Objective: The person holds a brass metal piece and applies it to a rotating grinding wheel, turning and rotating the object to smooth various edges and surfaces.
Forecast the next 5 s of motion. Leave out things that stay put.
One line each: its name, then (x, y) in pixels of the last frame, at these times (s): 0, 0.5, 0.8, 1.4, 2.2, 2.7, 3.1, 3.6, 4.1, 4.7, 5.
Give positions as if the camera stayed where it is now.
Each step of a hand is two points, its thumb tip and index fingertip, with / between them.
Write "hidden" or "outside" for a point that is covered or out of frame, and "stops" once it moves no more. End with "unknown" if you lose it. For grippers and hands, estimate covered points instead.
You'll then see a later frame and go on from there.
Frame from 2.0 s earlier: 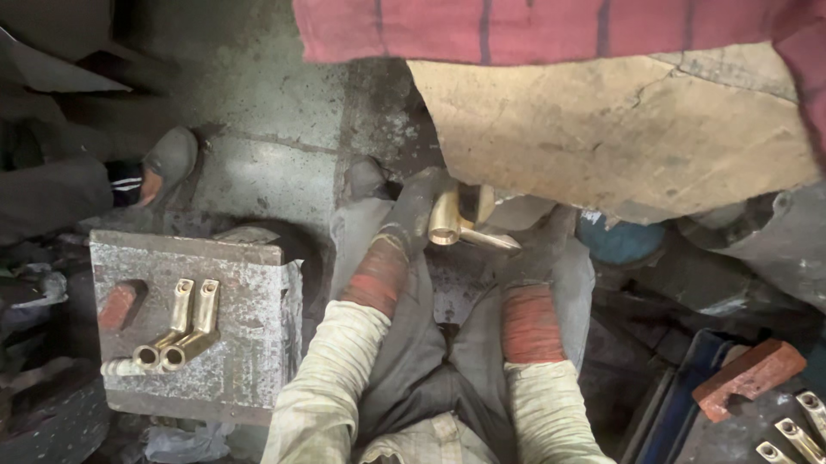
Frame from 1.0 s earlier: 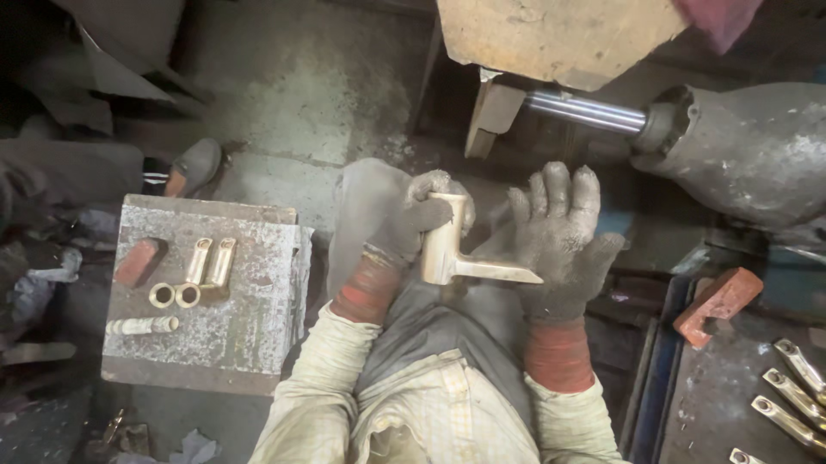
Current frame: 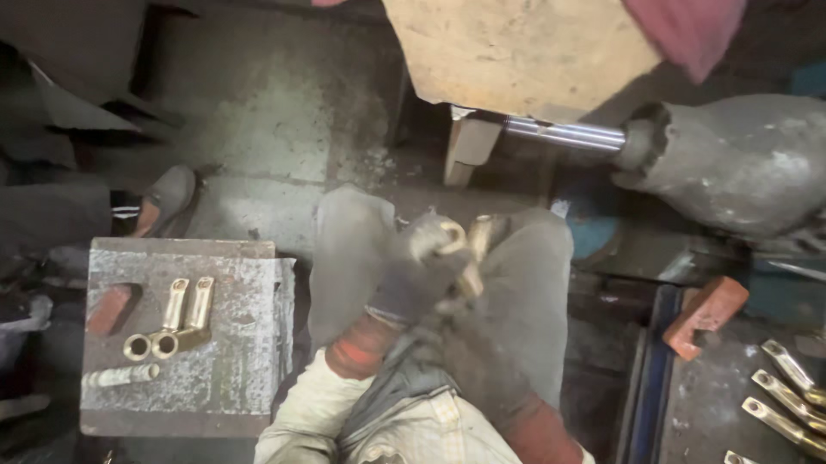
angled brass faucet body: (470, 258) (514, 316) (505, 317) (458, 291) (438, 227) (436, 211) (434, 207) (414, 262) (424, 315) (411, 272) (442, 251)
left hand: (465, 255)/(456, 236) (477, 373)/(481, 316) (376, 282)/(367, 254) (389, 193)/(399, 211) (409, 214)/(429, 239) (392, 229)/(414, 248) (389, 227)/(413, 241) (344, 196)/(379, 191) (298, 245)/(343, 215) (333, 196)/(386, 217) (413, 187)/(444, 212)
right hand: (486, 329)/(447, 303) (501, 342)/(483, 306) (506, 343)/(487, 307) (452, 323)/(438, 278) (405, 227)/(401, 218) (407, 206)/(397, 187) (394, 201)/(396, 191) (356, 273)/(356, 240) (440, 385)/(397, 334) (406, 337)/(391, 282) (416, 293)/(427, 255)

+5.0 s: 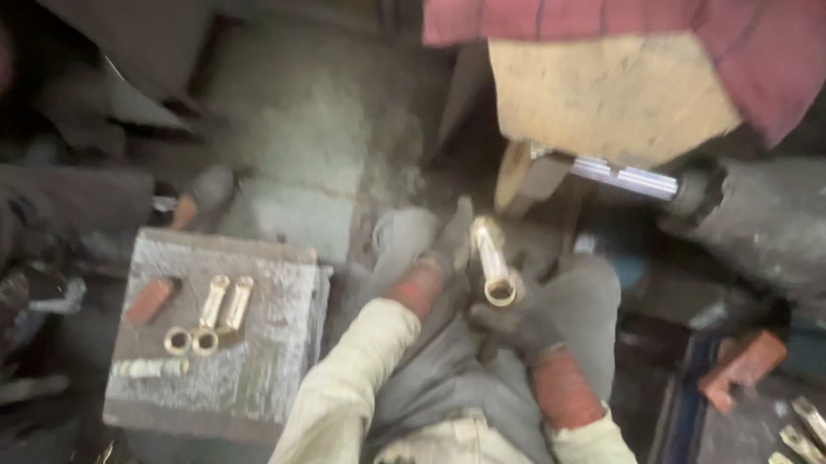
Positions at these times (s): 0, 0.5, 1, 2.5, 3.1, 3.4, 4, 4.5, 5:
angled brass faucet body: (494, 268) (490, 252) (504, 254) (512, 224) (498, 222) (498, 220) (504, 268) (495, 255) (490, 235)
left hand: (463, 200)/(493, 228) (457, 206)/(489, 217) (466, 201)/(495, 212) (455, 189)/(468, 205) (447, 188)/(458, 194) (452, 190)/(463, 208) (467, 189)/(481, 226) (469, 186)/(486, 203) (460, 185)/(470, 191)
right hand: (475, 311)/(485, 273) (469, 280)/(478, 254) (473, 269)/(481, 256) (517, 258)/(516, 231) (497, 234)/(495, 226) (498, 236)/(498, 233) (514, 301)/(523, 279) (502, 254)/(497, 237) (492, 226)/(498, 215)

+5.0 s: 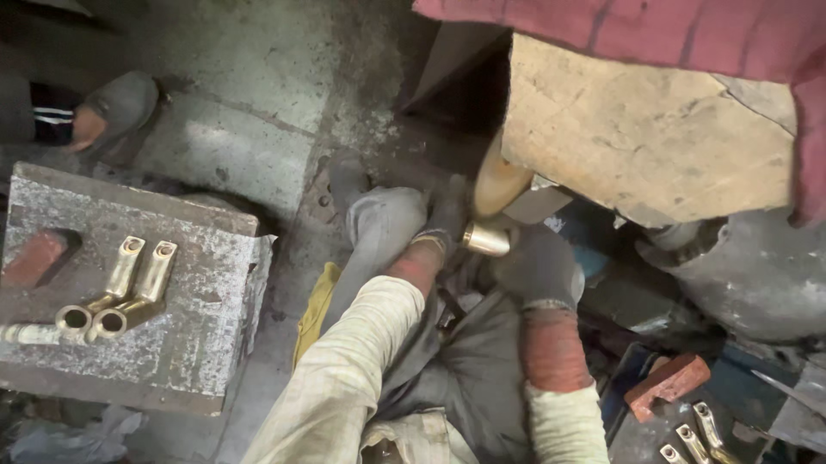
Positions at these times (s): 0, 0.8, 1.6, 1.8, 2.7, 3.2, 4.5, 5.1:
angled brass faucet body: (485, 240) (478, 357) (498, 359) (482, 309) (479, 249) (499, 264) (472, 398) (251, 359)
left hand: (457, 175)/(464, 182) (478, 222)/(499, 257) (501, 241)/(501, 272) (463, 197)/(479, 222) (446, 194)/(484, 218) (470, 190)/(497, 217) (372, 339)/(396, 324) (209, 386)/(234, 363)
right hand: (500, 242)/(506, 228) (494, 418)/(514, 413) (471, 393)/(487, 359) (460, 366)/(478, 325) (458, 287)/(461, 270) (477, 300)/(478, 274) (394, 447)/(396, 413) (320, 403)/(297, 351)

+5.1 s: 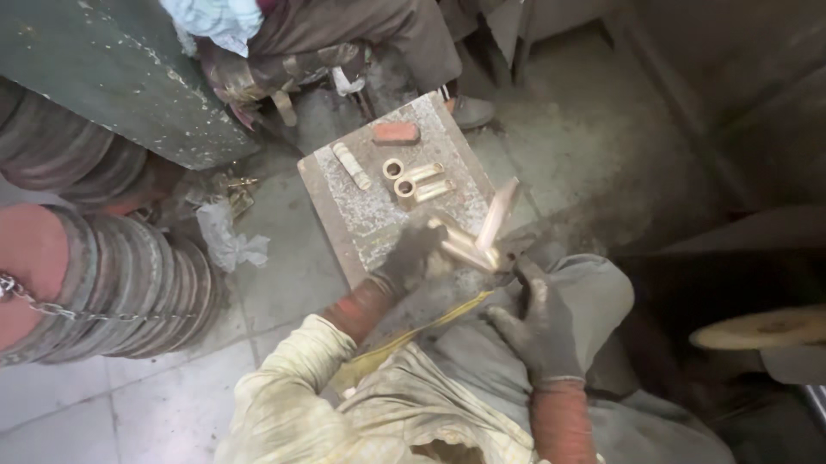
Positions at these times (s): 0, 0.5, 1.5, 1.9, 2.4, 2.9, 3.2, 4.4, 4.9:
angled brass faucet body: (478, 240) (411, 121) (417, 139) (473, 109) hidden hidden hidden (450, 144) (450, 144)
small gray abrasive stone: outside outside outside outside outside outside outside (652, 363) (650, 353)
left hand: (444, 225)/(459, 232) (405, 125)/(383, 113) (401, 133)/(385, 116) (475, 116)/(470, 96) (579, 336)/(589, 320) (593, 361)/(608, 341) (602, 352)/(611, 334) (655, 361)/(647, 361) (655, 349)/(647, 355)
right hand: (488, 312)/(521, 263) (496, 297)/(517, 259) (498, 301)/(519, 266) (499, 301)/(529, 275) (654, 446)/(669, 436) outside outside (658, 377)/(678, 378) (644, 363)/(667, 360)

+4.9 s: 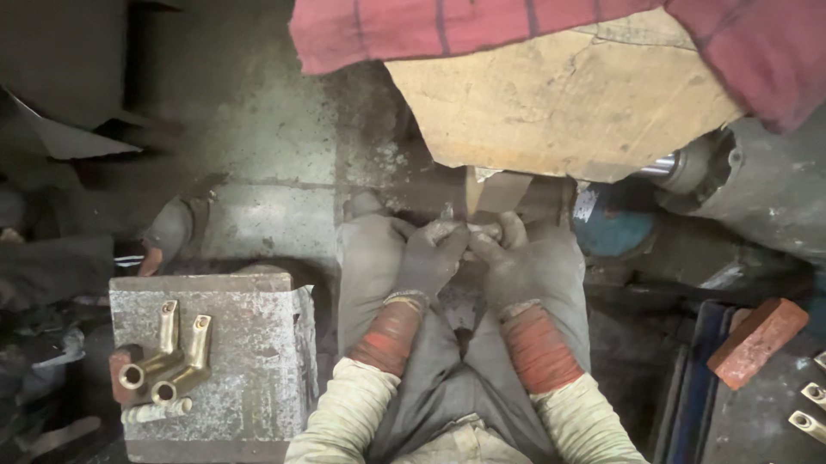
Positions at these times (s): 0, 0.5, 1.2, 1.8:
small gray abrasive stone: (470, 228) (487, 236) (493, 242) (641, 305)
left hand: (464, 230)/(470, 234) (481, 230)/(477, 242) (443, 250)/(448, 253) (468, 244)/(468, 253)
right hand: (476, 240)/(488, 208) (496, 230)/(510, 204) (487, 238)/(527, 196) (621, 312)/(691, 278)

